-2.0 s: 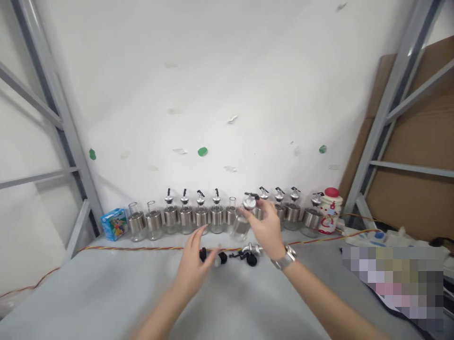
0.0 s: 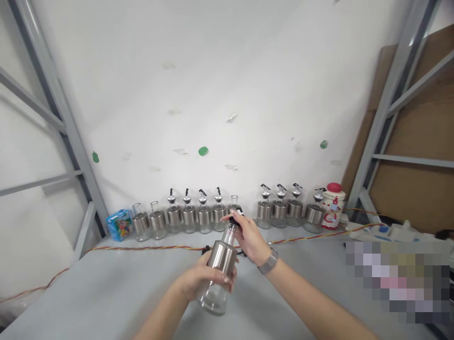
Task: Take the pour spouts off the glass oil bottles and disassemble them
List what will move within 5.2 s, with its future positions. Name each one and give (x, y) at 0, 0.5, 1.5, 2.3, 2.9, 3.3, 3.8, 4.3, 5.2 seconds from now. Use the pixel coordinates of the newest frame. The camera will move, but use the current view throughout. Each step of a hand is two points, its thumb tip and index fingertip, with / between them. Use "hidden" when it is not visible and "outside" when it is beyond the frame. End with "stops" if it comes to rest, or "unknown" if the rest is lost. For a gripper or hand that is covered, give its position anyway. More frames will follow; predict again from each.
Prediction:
glass oil bottle with steel sleeve: (220, 268) (206, 251) (251, 216) stops
chrome pour spout: (236, 214) (224, 234) (199, 235) (226, 253) (225, 261) (231, 265) (210, 251) (221, 254) (232, 262)
left hand: (225, 280)/(234, 260) (210, 249)/(218, 235) (200, 231)/(202, 228) (226, 249)/(232, 250) (229, 249)/(227, 258) (229, 248)/(236, 270) (212, 239)/(215, 254) (236, 257)/(225, 251) (240, 267)/(234, 269)
right hand: (233, 211)/(224, 220) (220, 246)/(220, 245) (245, 197)/(249, 201) (247, 232)/(239, 234) (244, 246)/(243, 240) (237, 256)/(237, 267) (251, 240)/(250, 254) (244, 246)/(239, 232) (237, 248)/(234, 259)

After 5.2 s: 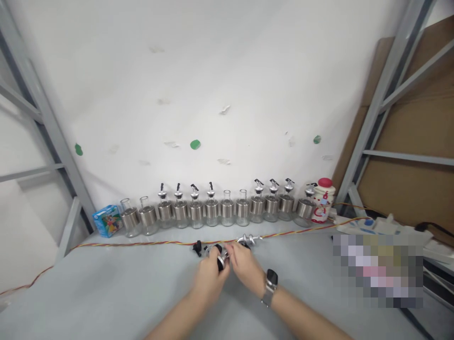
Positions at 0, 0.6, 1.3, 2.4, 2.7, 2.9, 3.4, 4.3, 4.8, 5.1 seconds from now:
glass oil bottle with steel sleeve: (258, 207) (258, 207) (258, 207) (258, 207) (258, 207) (258, 207) (255, 206) (221, 235) (196, 238) (194, 238)
chrome pour spout: (223, 257) (226, 251) (228, 255) (230, 247) (232, 245) (228, 243) (226, 238) stops
chrome pour spout: (259, 187) (259, 187) (259, 187) (259, 187) (259, 187) (259, 187) (258, 187) (225, 199) (213, 212) (212, 212)
black spout stopper: hidden hidden hidden (201, 243) (196, 246) (192, 248) stops
left hand: (231, 262)/(224, 264) (227, 259)/(222, 238) (220, 250)/(223, 254) (199, 236)/(201, 250) unknown
right hand: (228, 243)/(225, 254) (232, 235)/(231, 253) (227, 246)/(232, 264) (236, 241)/(238, 256) (234, 240)/(230, 242) (233, 235)/(228, 226) (255, 199)/(262, 194) (221, 209)/(223, 204) (207, 209)/(215, 208) (208, 208)/(214, 215)

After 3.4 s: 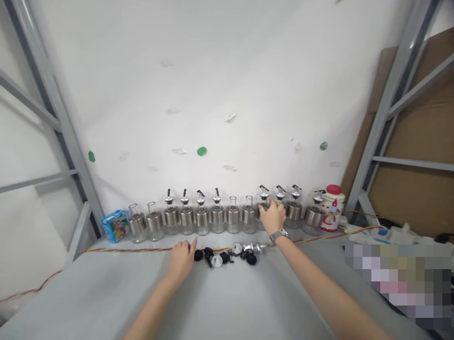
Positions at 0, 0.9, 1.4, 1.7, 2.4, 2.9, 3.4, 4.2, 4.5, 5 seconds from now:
glass oil bottle with steel sleeve: (263, 213) (231, 244) (206, 245) (203, 245) (216, 264) (218, 282) (211, 258) (266, 212) (266, 216) (265, 216)
chrome pour spout: (265, 194) (234, 206) (221, 219) (219, 219) (234, 223) (257, 205) (229, 251) (211, 245) (214, 246) (218, 245)
left hand: (195, 244)/(195, 247) (234, 267)/(220, 235) (202, 253)/(200, 232) (199, 252)/(200, 232) (225, 275)/(224, 252) (219, 292)/(235, 267) (211, 249)/(226, 250) (217, 245)/(206, 239) (219, 247)/(212, 240) (221, 251)/(217, 241)
right hand: (262, 205)/(269, 201) (230, 217)/(231, 211) (215, 216)/(222, 214) (215, 215)/(221, 221) (227, 219)/(229, 228) (256, 202)/(246, 206) (234, 240)/(222, 241) (266, 200)/(266, 203) (265, 203)/(266, 206) (266, 207)/(268, 205)

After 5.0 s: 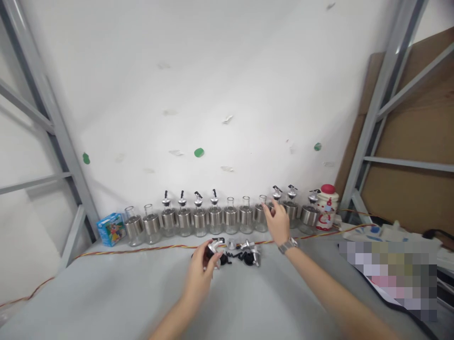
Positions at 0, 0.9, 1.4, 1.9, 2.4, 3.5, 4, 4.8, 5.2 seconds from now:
chrome pour spout: (215, 246) (223, 268) (222, 269) (217, 264) (213, 260) (218, 258) (235, 260) (234, 265) (232, 260)
left hand: (218, 252)/(214, 243) (220, 252)/(229, 266) (219, 251)/(221, 256) unknown
right hand: (262, 207)/(264, 206) (230, 266)/(237, 280) (228, 267)/(230, 278) (240, 258)/(244, 271) (237, 253)/(233, 238) (243, 241)/(241, 240) (236, 246)/(241, 266) (235, 251)/(242, 275) (236, 254)/(236, 266)

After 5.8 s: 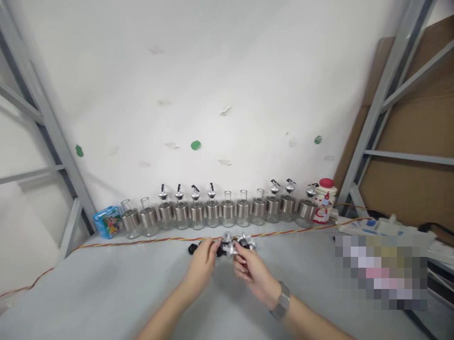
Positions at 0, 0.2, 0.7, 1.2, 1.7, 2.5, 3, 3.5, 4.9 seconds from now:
glass oil bottle with steel sleeve: (272, 207) (272, 207) (272, 207) (273, 207) (244, 233) (209, 254) (212, 267) (212, 252) (226, 290)
chrome pour spout: (233, 248) (249, 238) (253, 245) (253, 245) hidden hidden hidden hidden hidden
chrome pour spout: (275, 188) (275, 188) (275, 188) (275, 188) (251, 204) (227, 225) (230, 225) hidden (255, 234)
black spout stopper: (217, 247) (190, 235) (186, 248) (187, 246) stops
left hand: (217, 239)/(216, 252) (190, 229)/(190, 243) (187, 238)/(180, 249) (188, 234)/(185, 236) (232, 263)/(219, 231) (213, 259)/(208, 240) (222, 277)/(221, 257) (206, 257)/(212, 239) (232, 308)/(242, 286)
right hand: (235, 240)/(242, 261) (251, 229)/(254, 245) (274, 216)/(274, 208) (269, 193)/(273, 193) (242, 213)/(257, 220) (218, 221)/(225, 231) (221, 226)/(231, 236) unknown

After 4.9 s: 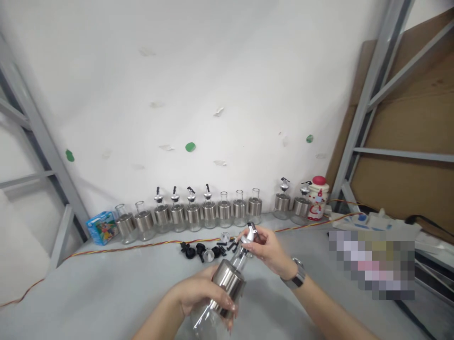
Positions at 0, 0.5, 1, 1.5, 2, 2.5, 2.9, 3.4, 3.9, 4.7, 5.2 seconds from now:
glass oil bottle with steel sleeve: (222, 292) (218, 273) (214, 266) (259, 239) (274, 211) (268, 209) stops
chrome pour spout: (250, 234) (233, 253) (229, 259) (212, 246) (212, 255) (210, 255) (211, 259) (214, 259) (198, 248) (223, 254) (214, 255)
left hand: (229, 310)/(239, 287) (222, 267)/(228, 259) (222, 259)/(224, 251) (222, 248)/(220, 250) (223, 249)/(218, 251) (211, 245)/(212, 248) (212, 245)/(214, 254) (210, 244)/(217, 245) (195, 234)/(204, 238) (225, 261)/(220, 240) (210, 250)/(210, 237)
right hand: (244, 243)/(243, 238) (230, 262)/(228, 258) (232, 262)/(225, 248) (260, 210)/(262, 216) (270, 192)/(274, 197) (238, 227)/(235, 244) (222, 260)/(224, 266) (220, 262)/(221, 272) (233, 246)/(229, 240) (229, 245)/(221, 257) (235, 235)/(233, 241)

